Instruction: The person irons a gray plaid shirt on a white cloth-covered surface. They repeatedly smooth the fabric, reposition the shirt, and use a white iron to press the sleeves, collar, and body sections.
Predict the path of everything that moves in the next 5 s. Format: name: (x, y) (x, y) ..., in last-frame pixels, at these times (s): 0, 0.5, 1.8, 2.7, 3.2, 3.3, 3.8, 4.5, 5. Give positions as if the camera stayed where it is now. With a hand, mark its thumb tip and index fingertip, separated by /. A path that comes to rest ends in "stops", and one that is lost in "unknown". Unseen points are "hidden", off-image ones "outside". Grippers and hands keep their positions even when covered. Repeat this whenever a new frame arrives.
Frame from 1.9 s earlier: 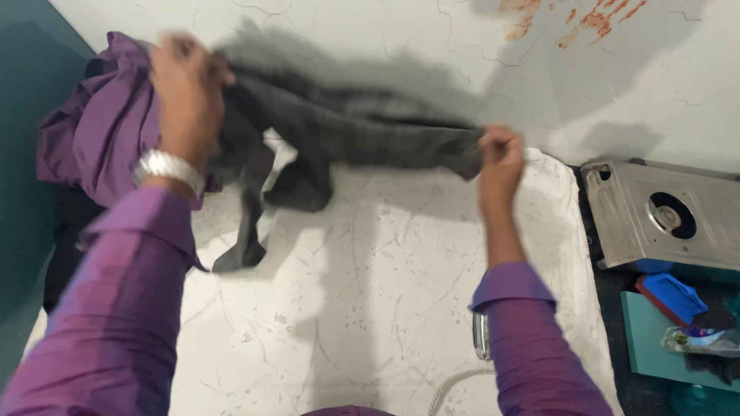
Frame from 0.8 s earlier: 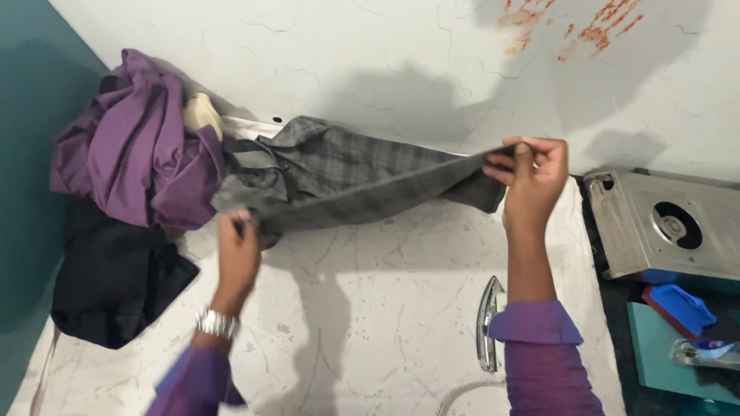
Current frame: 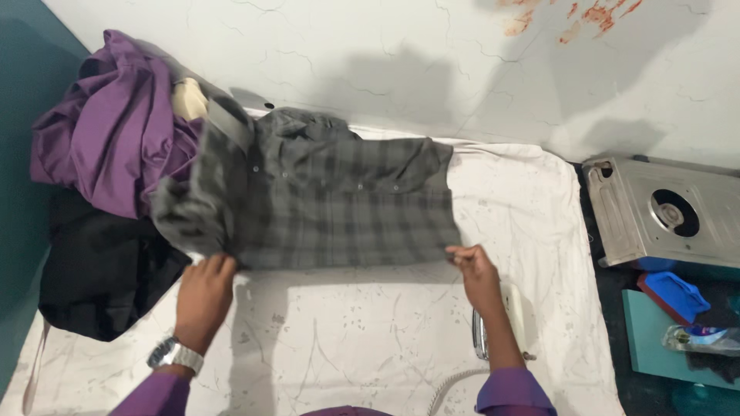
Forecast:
gray plaid shirt: (324, 194) (323, 218) stops
left hand: (227, 273)/(231, 264) (233, 321)/(237, 315) (303, 258)/(292, 231) (304, 254)/(296, 229) (307, 255)/(300, 228) (309, 256)/(303, 230) (308, 242)/(300, 216) (343, 255)/(339, 230) (319, 250)/(314, 224)
right hand: (459, 254)/(459, 259) (451, 304)/(449, 306) (460, 204)/(469, 208) (441, 282)/(455, 270) (398, 249)/(409, 228) (412, 240)/(427, 223) (399, 234)/(413, 217) (359, 251)/(361, 230) (428, 242)/(439, 225)

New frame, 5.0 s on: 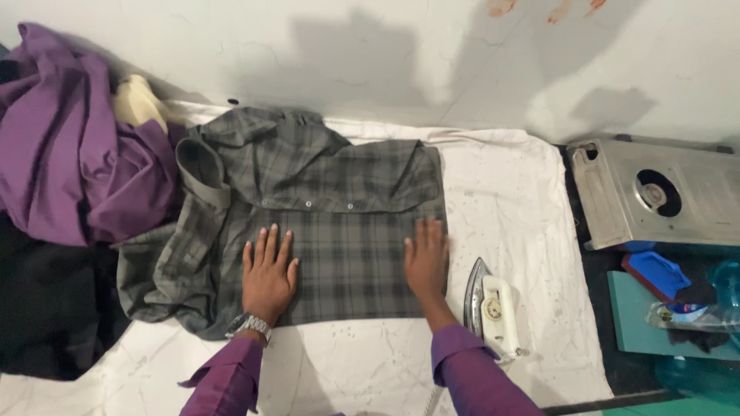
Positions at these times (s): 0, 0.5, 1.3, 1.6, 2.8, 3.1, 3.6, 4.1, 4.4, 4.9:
white iron: (493, 310) (493, 310) (493, 310) (493, 310) (308, 322) (292, 328) (285, 331) (290, 331) (305, 324) (321, 322)
left hand: (295, 260)/(287, 231) (294, 262)/(286, 233) (292, 263)/(285, 235) (278, 268)/(271, 240) (209, 359)/(222, 344) (212, 364)/(227, 343) (215, 364)/(223, 348) (220, 353)/(224, 338) (236, 313)/(239, 289) (263, 296)/(256, 268)
right hand: (410, 240)/(420, 221) (432, 214)/(438, 203) (399, 254)/(407, 234) (477, 266)/(504, 257) (282, 346)/(305, 322) (267, 356)/(289, 333) (258, 354)/(281, 330) (262, 347)/(284, 327) (271, 338)/(292, 317) (293, 324)/(316, 311)

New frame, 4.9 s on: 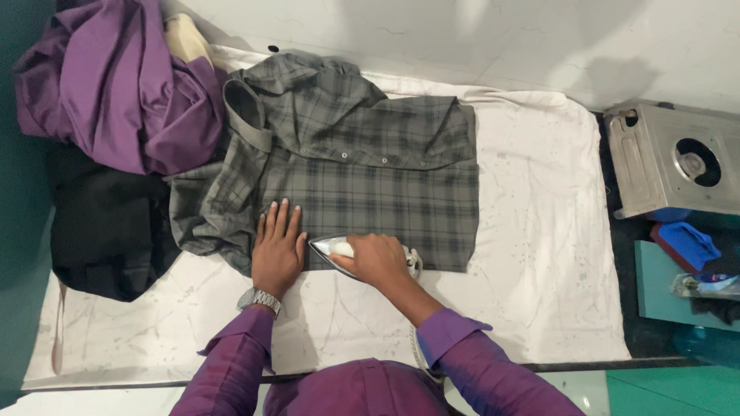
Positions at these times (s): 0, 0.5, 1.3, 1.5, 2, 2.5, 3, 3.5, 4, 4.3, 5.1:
white iron: (361, 257) (378, 256) (412, 250) (418, 248) (430, 240) (440, 248) (455, 223) (463, 207) (439, 231) (377, 225) (373, 236)
right hand: (331, 259)/(352, 251) (350, 249)/(375, 245) (392, 235)/(416, 242) (399, 231)/(423, 238) (415, 217)/(436, 227) (428, 228)/(433, 237) (449, 192)/(458, 206) (460, 176)/(468, 191) (426, 212)/(433, 218) (356, 213)/(371, 211) (353, 221)/(371, 223)

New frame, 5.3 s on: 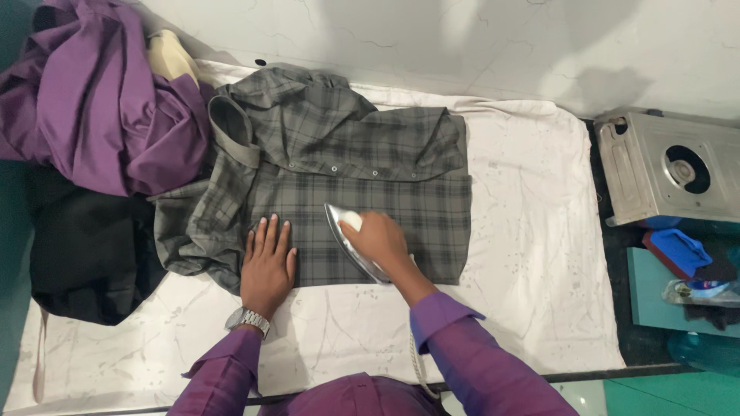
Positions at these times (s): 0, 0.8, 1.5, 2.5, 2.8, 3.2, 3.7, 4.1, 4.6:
white iron: (361, 243) (423, 224) (445, 231) (425, 265) (406, 262) (365, 276) (354, 272) (404, 270) (457, 266)
right hand: (340, 224)/(357, 227) (411, 197)/(426, 209) (438, 199)/(450, 215) (412, 249)/(421, 252) (391, 256)/(404, 252) (347, 293)/(355, 279) (331, 282)/(344, 270) (391, 255)/(405, 257) (454, 237)/(456, 250)

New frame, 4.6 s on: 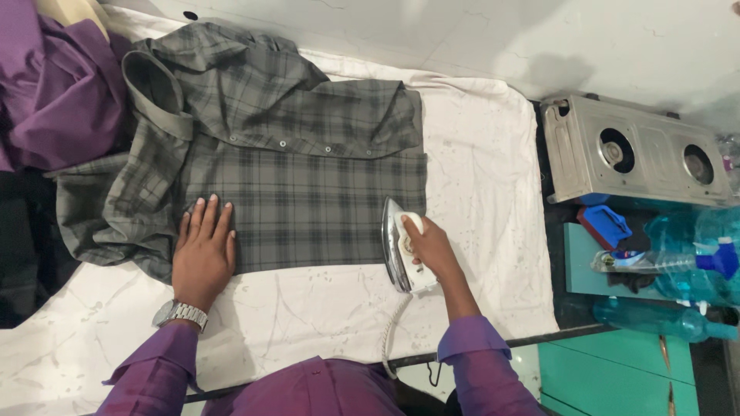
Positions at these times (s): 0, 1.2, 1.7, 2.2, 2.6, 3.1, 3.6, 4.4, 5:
white iron: (407, 246) (389, 220) (338, 201) (305, 204) (314, 200) (379, 204) (357, 210) (324, 203) (364, 198)
left hand: (231, 234)/(227, 205) (231, 233)/(226, 204) (228, 233)/(224, 203) (251, 217)/(242, 187) (259, 213)/(248, 183) stops
right hand: (404, 216)/(406, 229) (378, 192)/(379, 202) (320, 168)/(332, 179) (285, 179)/(304, 182) (298, 170)/(315, 175) (370, 170)/(383, 177) (342, 186)/(355, 190) (306, 180)/(323, 183) (350, 173)/(363, 178)

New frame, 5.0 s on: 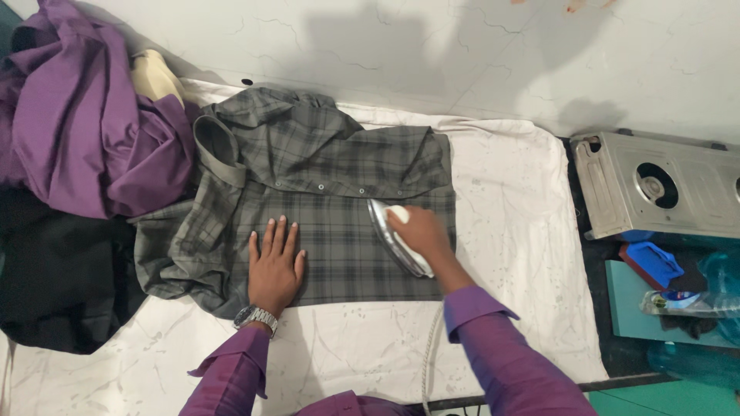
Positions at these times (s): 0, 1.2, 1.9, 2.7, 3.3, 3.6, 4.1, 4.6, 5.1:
gray plaid shirt: (313, 205) (313, 205) (310, 201) (314, 252) (313, 255) (311, 253) (314, 254) (298, 278) (297, 306)
white iron: (401, 237) (505, 242) stops
right hand: (387, 214)/(399, 218) (455, 220)/(465, 206) (442, 231)/(453, 227) (453, 315)/(461, 287) (420, 216)/(444, 192) (426, 216)/(447, 206) (444, 234)/(447, 230) (440, 281)/(446, 266) (419, 262)/(426, 262)

